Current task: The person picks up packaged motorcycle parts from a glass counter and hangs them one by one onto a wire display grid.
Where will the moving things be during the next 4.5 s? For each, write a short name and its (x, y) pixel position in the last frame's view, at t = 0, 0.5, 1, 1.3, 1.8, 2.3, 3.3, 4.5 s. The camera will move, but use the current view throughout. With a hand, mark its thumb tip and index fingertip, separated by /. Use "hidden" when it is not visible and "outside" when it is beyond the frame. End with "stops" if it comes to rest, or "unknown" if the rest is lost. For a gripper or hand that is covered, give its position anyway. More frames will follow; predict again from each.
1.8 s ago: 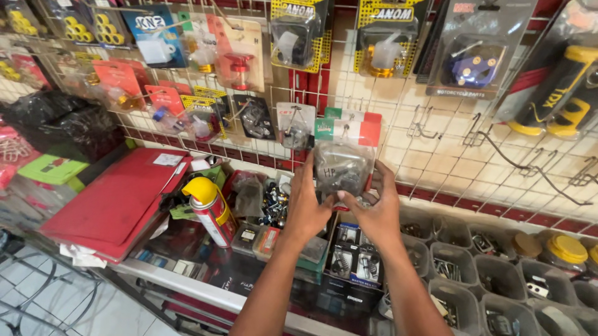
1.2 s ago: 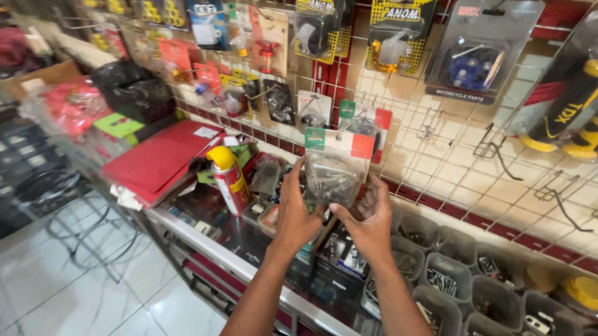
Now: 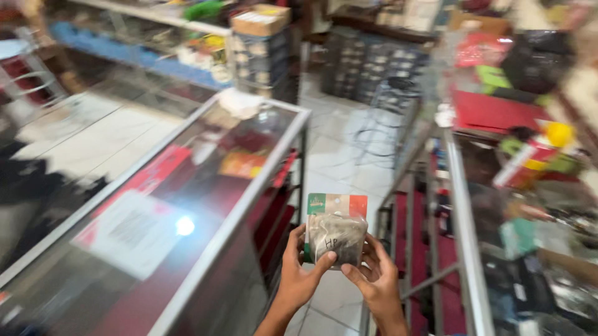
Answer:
HP blister pack with green-white-red card: (336, 231) (170, 289) (72, 296) (65, 272) (59, 263) (59, 261) (61, 263) (48, 269)
left hand: (333, 254)/(312, 224) (180, 304)/(152, 284) (118, 305)/(62, 306) (117, 279)/(62, 290) (112, 267)/(59, 280) (115, 273)/(62, 283) (120, 276)/(69, 281) (183, 277)/(160, 255)
right hand: (343, 267)/(359, 233) (216, 308)/(221, 258) (134, 306)/(113, 248) (124, 276)/(82, 233) (114, 264)/(66, 236) (105, 270)/(65, 238) (108, 267)/(72, 236) (191, 272)/(179, 242)

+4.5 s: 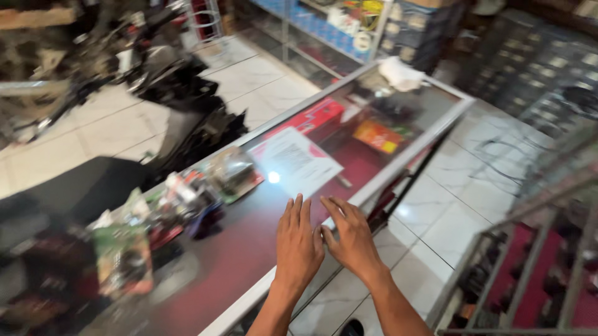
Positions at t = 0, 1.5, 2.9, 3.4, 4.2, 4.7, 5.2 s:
left hand: (317, 229)/(306, 200) outside unknown
right hand: (323, 228)/(324, 197) outside unknown

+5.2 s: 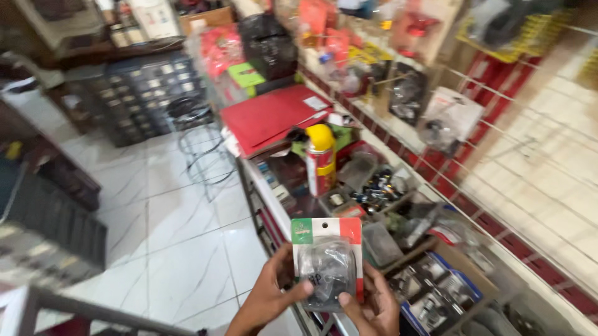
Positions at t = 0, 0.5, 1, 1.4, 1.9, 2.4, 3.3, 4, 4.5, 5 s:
HP blister pack with green-white-red card: (328, 264) (246, 285) outside outside outside hidden hidden hidden hidden hidden
left hand: (312, 285)/(307, 243) (244, 311)/(233, 283) outside outside outside unknown
right hand: (343, 294)/(358, 258) (273, 303)/(279, 262) outside outside outside unknown

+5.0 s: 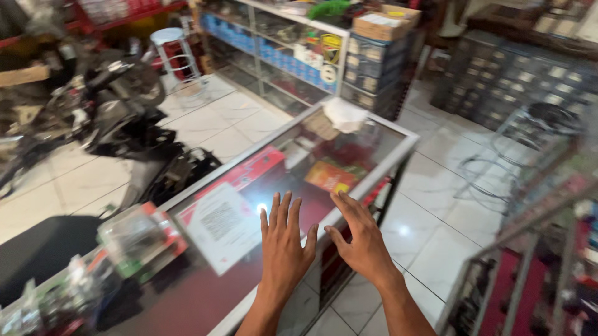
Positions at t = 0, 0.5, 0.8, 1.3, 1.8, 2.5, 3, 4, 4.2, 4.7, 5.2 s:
left hand: (313, 228)/(297, 199) (488, 265)/(494, 234) (586, 299)/outside outside outside outside unknown
right hand: (326, 229)/(335, 193) (495, 268)/(519, 241) outside outside outside unknown

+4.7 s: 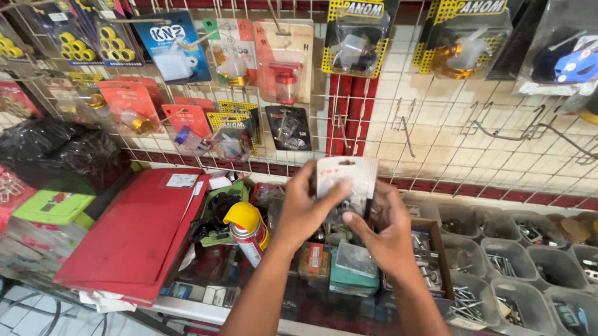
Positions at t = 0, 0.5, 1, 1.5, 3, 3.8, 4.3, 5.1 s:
small white CRT blister pack: (347, 187) (317, 247) (278, 328) outside hidden hidden hidden hidden
left hand: (346, 185)/(339, 171) (322, 269)/(314, 252) outside outside unknown
right hand: (345, 214)/(361, 181) (330, 275)/(330, 242) outside/(289, 314) outside unknown

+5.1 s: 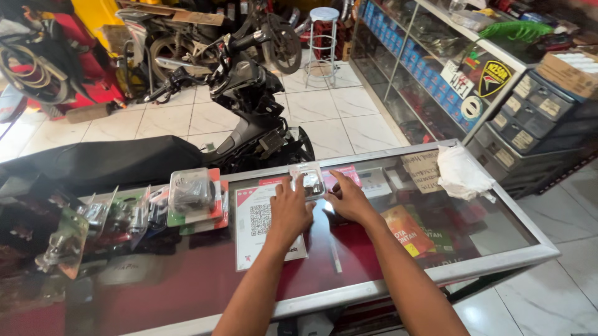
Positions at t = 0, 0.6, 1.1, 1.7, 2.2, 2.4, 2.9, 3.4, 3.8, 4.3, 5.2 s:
left hand: (314, 205)/(299, 175) (397, 278)/(411, 259) outside outside unknown
right hand: (325, 197)/(330, 171) (417, 283)/(425, 266) outside outside unknown

